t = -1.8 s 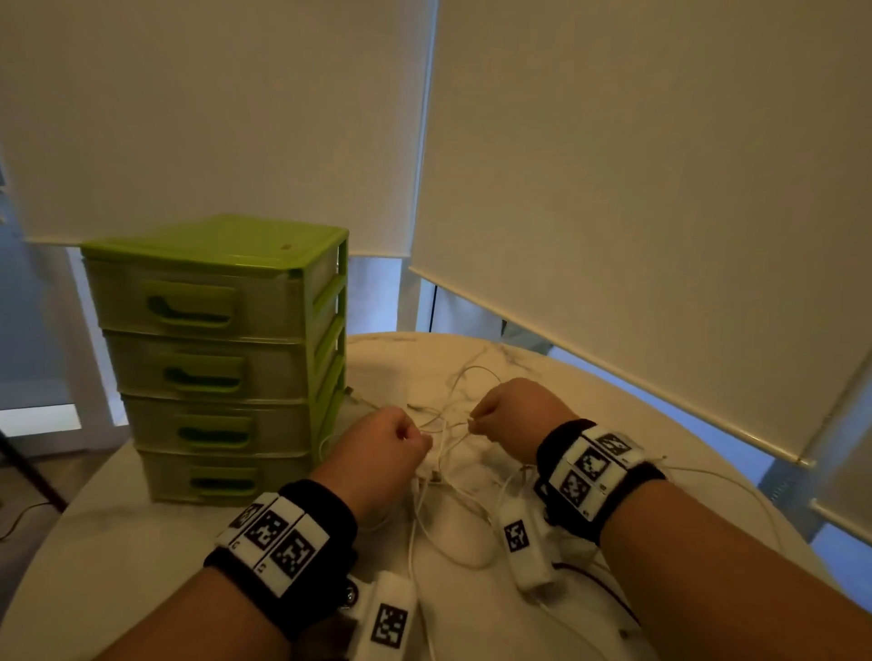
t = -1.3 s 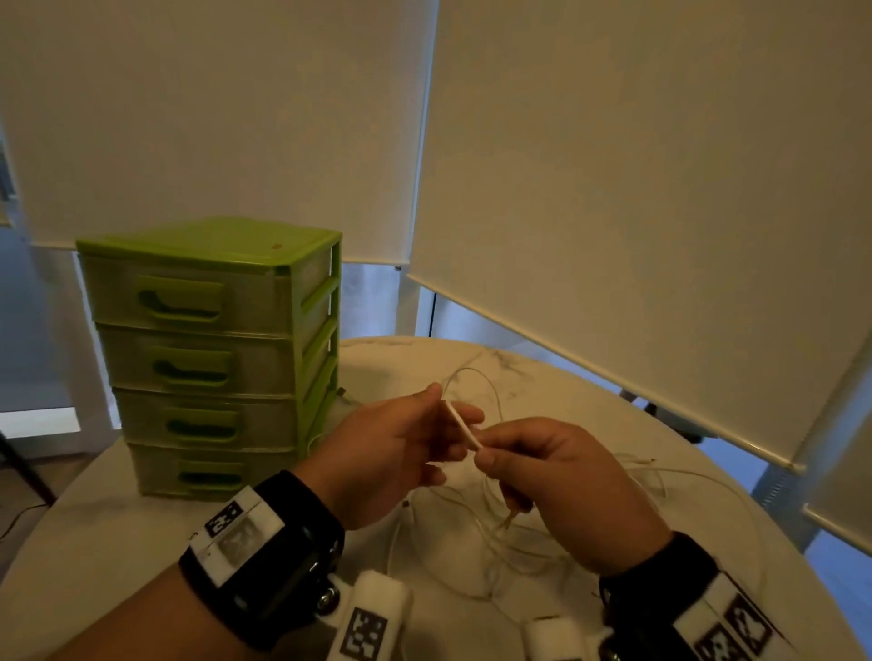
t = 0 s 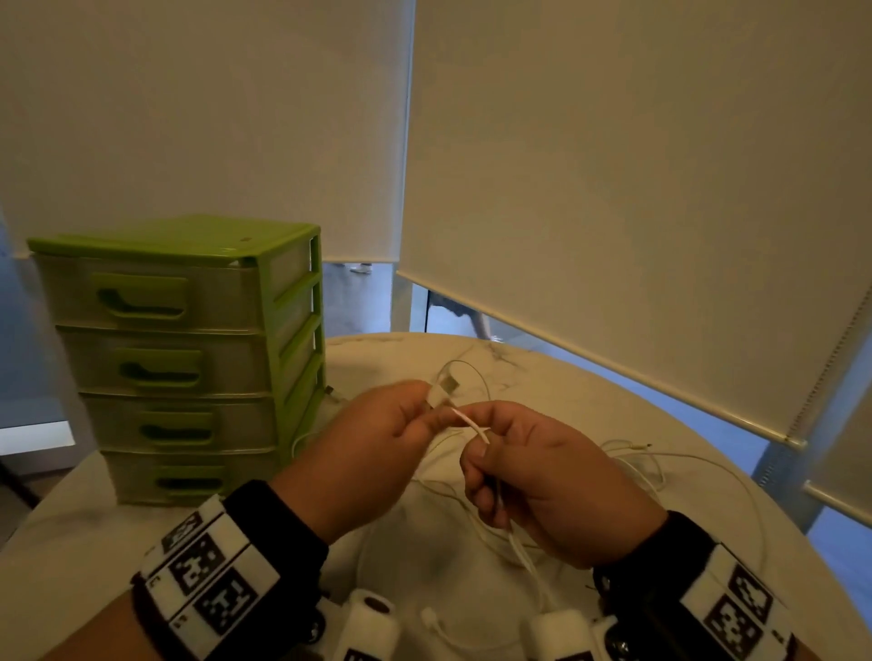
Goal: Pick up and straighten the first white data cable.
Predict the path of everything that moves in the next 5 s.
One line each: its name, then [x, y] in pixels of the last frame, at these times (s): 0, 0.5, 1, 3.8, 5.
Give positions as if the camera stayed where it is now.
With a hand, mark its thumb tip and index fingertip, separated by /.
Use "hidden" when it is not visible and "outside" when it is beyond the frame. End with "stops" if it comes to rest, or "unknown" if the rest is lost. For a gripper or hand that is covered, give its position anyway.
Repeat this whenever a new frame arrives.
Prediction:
white data cable: [480, 433] [521, 354] [449, 440] [573, 633] [356, 527]
left hand: [454, 408]/[445, 433] [354, 320]/[358, 357] [446, 369]/[446, 399] [456, 398]/[496, 419] [329, 407]/[329, 425]
right hand: [469, 450]/[448, 435] [534, 424]/[511, 427] [442, 466]/[423, 474] outside/[607, 646] [390, 465]/[397, 463]

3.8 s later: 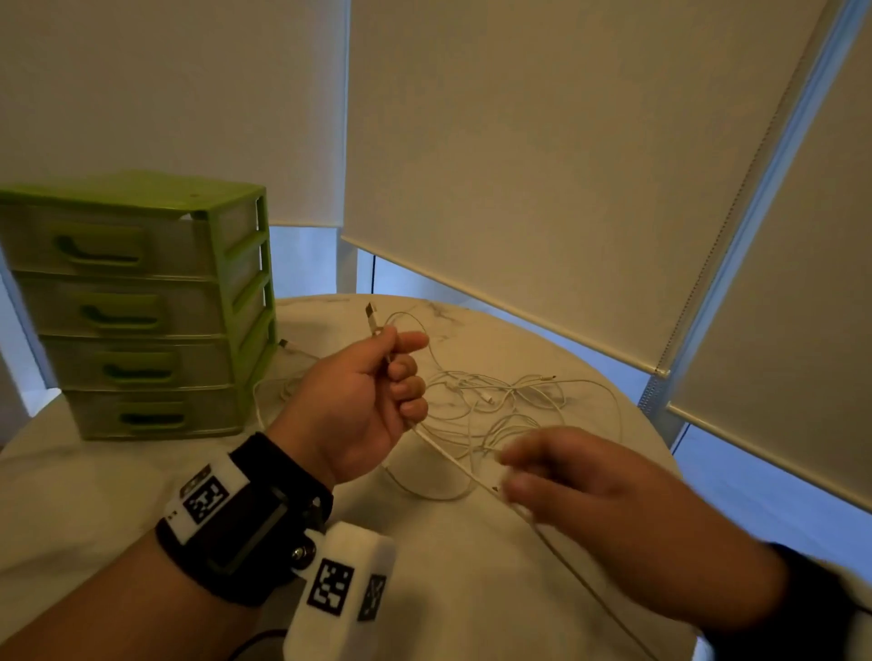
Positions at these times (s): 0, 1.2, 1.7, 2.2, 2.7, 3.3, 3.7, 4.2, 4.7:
white data cable: [477, 480] [316, 440] [351, 419] [360, 428] [347, 388] [357, 423] [341, 442] [328, 448] [344, 429]
white data cable: hidden [320, 370] [365, 320] [356, 401] [343, 363] [349, 350] [367, 335] [391, 280] [341, 360]
left hand: [393, 327]/[424, 340] [287, 348]/[288, 360] [330, 313]/[355, 306] [351, 314]/[380, 333] [272, 285]/[297, 299] [289, 274]/[304, 298] [329, 295]/[329, 326] [326, 288]/[323, 323] [196, 263]/[225, 286]
right hand: [498, 478]/[488, 464] [342, 399]/[348, 400] [382, 323]/[363, 304] [355, 334]/[332, 317] [339, 373]/[341, 376] [382, 350]/[410, 383] [374, 349]/[362, 325] [396, 365]/[366, 376] [387, 386]/[384, 411]

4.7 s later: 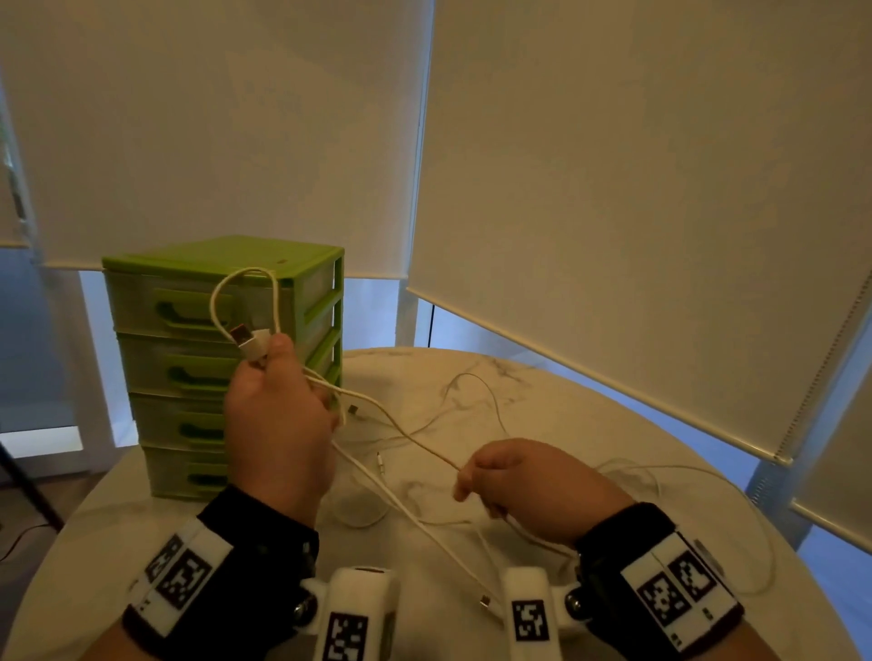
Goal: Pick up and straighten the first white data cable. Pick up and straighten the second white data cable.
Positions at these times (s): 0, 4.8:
white data cable: [416, 523] [365, 562]
white data cable: [416, 440] [395, 611]
left hand: [279, 332]/[305, 356] [361, 413]/[365, 418]
right hand: [463, 471]/[457, 500] [407, 462]/[381, 494]

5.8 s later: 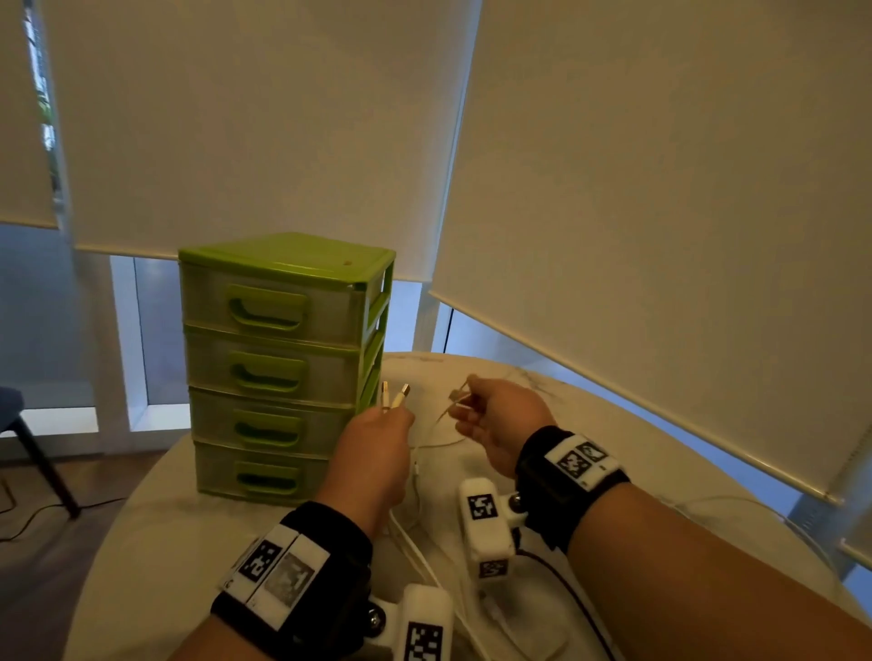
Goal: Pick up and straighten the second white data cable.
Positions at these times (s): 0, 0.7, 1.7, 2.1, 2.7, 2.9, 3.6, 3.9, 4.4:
white data cable: [416, 556] [472, 563] [482, 558] [489, 560] [485, 575] [447, 572] [474, 641] [445, 608] [485, 660]
white data cable: [407, 556] [468, 531] [493, 558] [505, 561] [477, 552] [472, 604] [478, 633] [570, 652] outside
white data cable: [447, 412] [616, 449] [523, 478] [521, 480] [500, 537] [521, 539] [622, 527] [618, 527] [704, 549]
left hand: [405, 417]/[403, 430] [486, 425]/[521, 454] [491, 417]/[527, 418] [486, 424]/[520, 428] [423, 392]/[421, 403] [344, 358]/[326, 377] [522, 413]/[523, 441] [377, 337]/[392, 370] [544, 432]/[513, 465]
right hand: [469, 380]/[461, 391] [601, 457]/[593, 466] [525, 486]/[499, 494] [518, 491]/[493, 507] [496, 554]/[483, 550] [579, 589]/[600, 626] [611, 582]/[592, 580] outside [799, 513]/[783, 540]

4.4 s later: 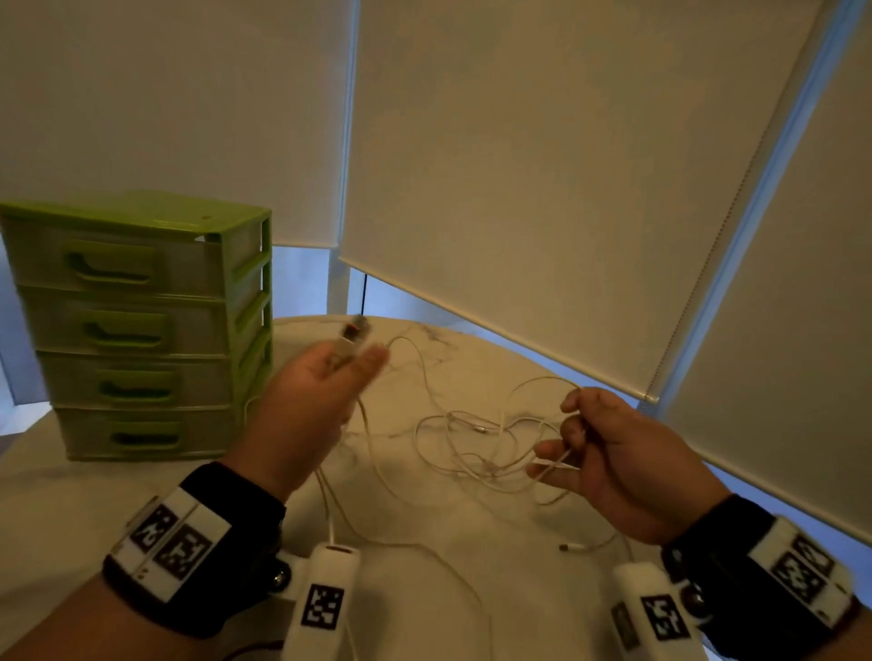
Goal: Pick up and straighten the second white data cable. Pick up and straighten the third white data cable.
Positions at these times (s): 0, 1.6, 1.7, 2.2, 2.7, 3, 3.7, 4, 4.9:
white data cable: [330, 525] [405, 537] [412, 536] hidden hidden hidden [404, 465] [452, 517] [421, 590]
white data cable: [416, 548] [500, 507] [466, 514] hidden hidden hidden [406, 460] [452, 511] [440, 586]
white data cable: [504, 423] [514, 529] [512, 528] hidden hidden hidden [400, 463] [440, 510] [472, 609]
white data cable: hidden [588, 486] [588, 486] [588, 486] [588, 486] [588, 486] [588, 486] [588, 486] [638, 533]
left hand: [375, 347]/[358, 380] [427, 384]/[444, 408] [425, 388]/[451, 413] unknown
right hand: [579, 392]/[564, 411] [664, 481]/[592, 430] [468, 446]/[449, 437] unknown

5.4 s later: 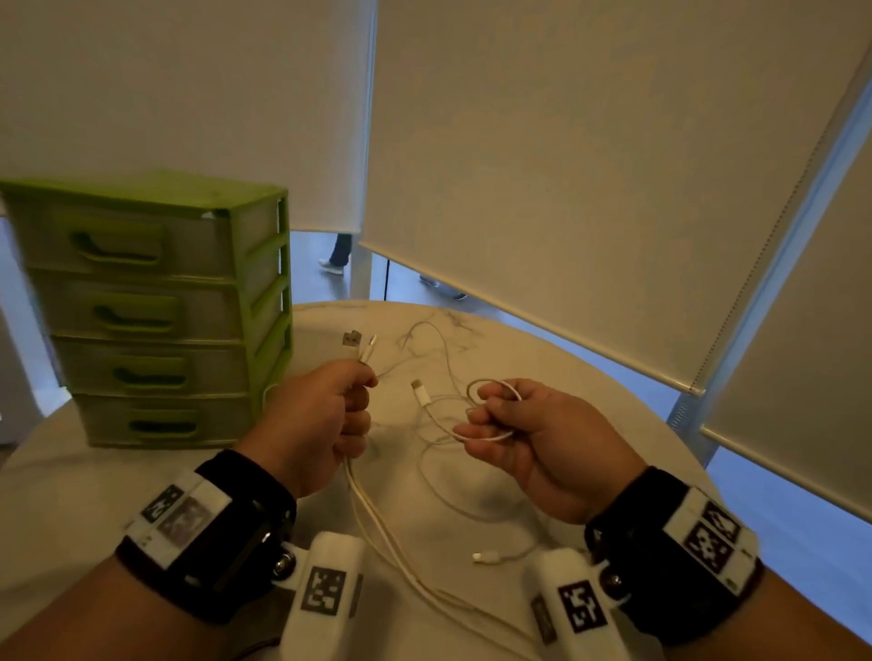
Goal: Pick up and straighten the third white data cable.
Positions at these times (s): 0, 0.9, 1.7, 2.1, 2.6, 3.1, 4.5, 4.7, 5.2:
white data cable: [405, 570] [381, 515] [408, 504] [382, 511] [371, 519] [328, 495] [290, 485] [316, 524] [339, 509]
white data cable: [422, 586] [387, 520] [426, 497] [394, 511] [362, 506] [319, 488] [287, 477] [302, 524] [353, 537]
white data cable: [388, 556] [378, 527] [417, 485] [375, 498] [357, 493] [323, 481] [292, 470] [322, 510] [336, 481]
white data cable: [484, 429] [426, 441] [425, 454] [475, 426] [416, 387] [446, 418] [508, 347] [576, 332] [406, 363]
left hand: [370, 376]/[367, 381] [396, 363]/[413, 377] [312, 303]/[326, 324] [256, 279]/[258, 297] [369, 330]/[383, 352] [290, 278]/[308, 309] [260, 270]/[286, 294] [432, 385]/[425, 359] [285, 273]/[324, 327]
right hand: [485, 402]/[480, 395] [417, 452]/[420, 450] [418, 468]/[428, 505] [522, 444]/[529, 473] [406, 396]/[386, 406] [533, 422]/[526, 464] [630, 435]/[684, 462] [581, 396]/[573, 413] [477, 415]/[474, 435]

